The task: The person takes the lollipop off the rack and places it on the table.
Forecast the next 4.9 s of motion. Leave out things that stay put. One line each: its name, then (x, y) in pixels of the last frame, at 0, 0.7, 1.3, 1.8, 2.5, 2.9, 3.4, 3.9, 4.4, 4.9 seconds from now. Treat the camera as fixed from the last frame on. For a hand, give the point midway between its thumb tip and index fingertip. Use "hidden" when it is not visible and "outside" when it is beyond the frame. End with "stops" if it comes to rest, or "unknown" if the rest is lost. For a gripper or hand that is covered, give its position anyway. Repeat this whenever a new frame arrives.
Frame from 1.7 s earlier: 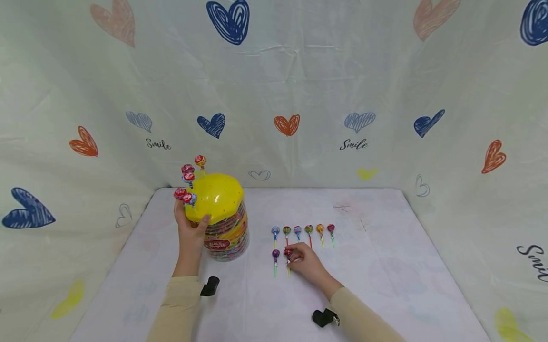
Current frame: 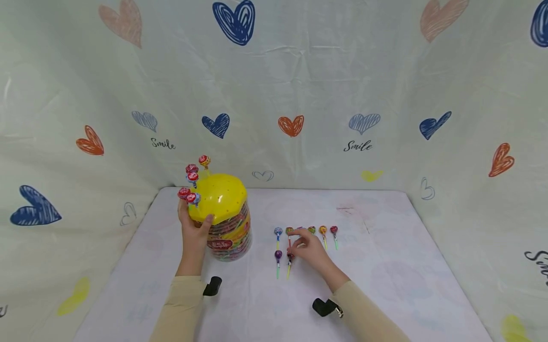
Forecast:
orange lollipop: (205, 162) (205, 162) (205, 162) (203, 161) (209, 153) (230, 158) (262, 181) (283, 203) (297, 221) (303, 238)
right hand: (286, 244) (241, 197) (211, 175) (198, 171) (201, 163) (225, 165) (257, 186) (279, 207) (293, 225) (299, 244)

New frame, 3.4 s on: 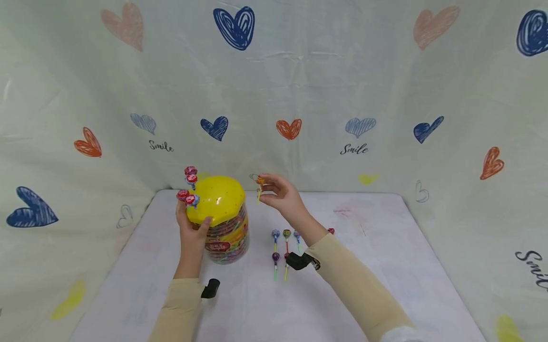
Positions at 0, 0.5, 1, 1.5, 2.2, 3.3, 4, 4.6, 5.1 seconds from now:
orange lollipop: (260, 182) (281, 205) (295, 222) (300, 240) (302, 255) (300, 259) stops
right hand: (256, 188) (277, 209) (291, 227) (296, 246) (297, 261) stops

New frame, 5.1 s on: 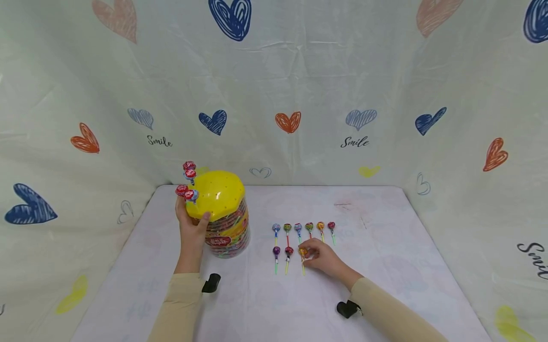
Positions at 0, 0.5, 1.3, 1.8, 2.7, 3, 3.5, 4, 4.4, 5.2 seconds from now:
blue and pink lollipop: (190, 175) (190, 175) (190, 175) (190, 175) (189, 176) (189, 176) (190, 175) (218, 162) (253, 175) (298, 208)
right hand: (298, 258) (298, 254) (253, 204) (217, 185) (187, 181) (187, 181) (187, 178) (214, 166) (250, 178) (294, 212)

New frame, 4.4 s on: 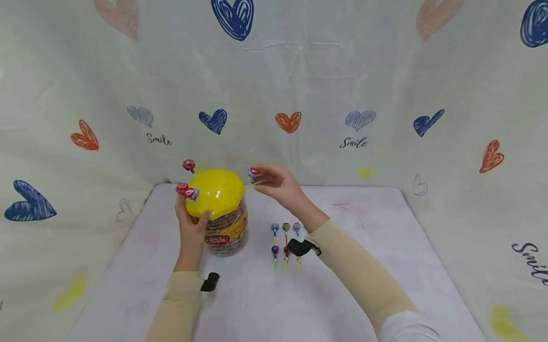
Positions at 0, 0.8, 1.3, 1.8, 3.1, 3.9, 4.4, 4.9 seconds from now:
blue and pink lollipop: (253, 174) (297, 208) (310, 228) (314, 244) (312, 252) stops
right hand: (250, 177) (293, 212) (307, 230) (311, 245) (309, 255) (309, 254) (299, 228) (267, 212)

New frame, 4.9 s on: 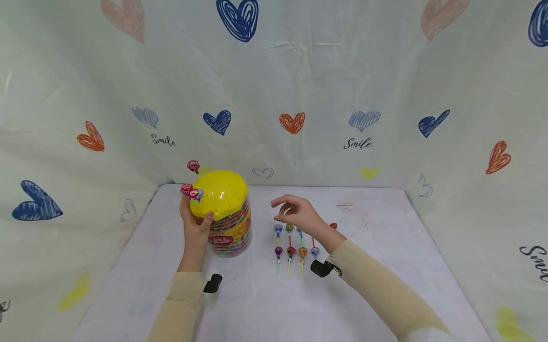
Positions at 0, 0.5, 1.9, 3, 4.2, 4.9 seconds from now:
blue and pink lollipop: (196, 195) (196, 195) (194, 195) (212, 183) (289, 202) (316, 227)
right hand: (271, 212) (237, 197) (192, 194) (209, 183) (288, 200) (314, 225)

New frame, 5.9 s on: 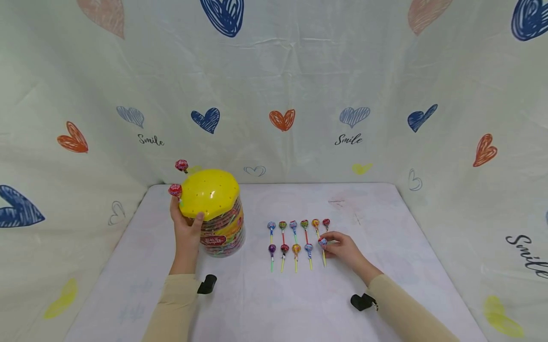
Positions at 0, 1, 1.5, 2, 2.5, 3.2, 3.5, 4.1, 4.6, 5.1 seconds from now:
right hand: (321, 244) (318, 248) (318, 248) (320, 248) (320, 249) (320, 250) (320, 250) (316, 224) (270, 209) (224, 197)

